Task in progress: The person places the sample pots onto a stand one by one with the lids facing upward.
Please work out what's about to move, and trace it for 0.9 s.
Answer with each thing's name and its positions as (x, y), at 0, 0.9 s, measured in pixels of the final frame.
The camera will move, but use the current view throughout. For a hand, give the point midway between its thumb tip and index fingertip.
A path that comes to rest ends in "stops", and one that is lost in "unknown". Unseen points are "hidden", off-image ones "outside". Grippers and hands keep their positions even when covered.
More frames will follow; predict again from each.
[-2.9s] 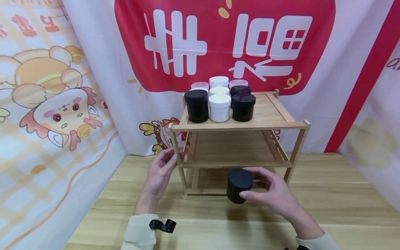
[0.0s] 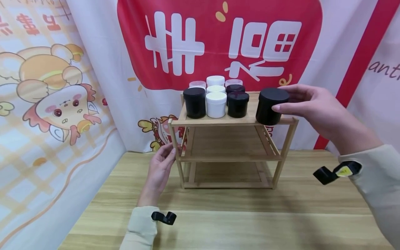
black sample pot with lid: (271, 106) (261, 102)
right hand: (272, 97) (261, 92)

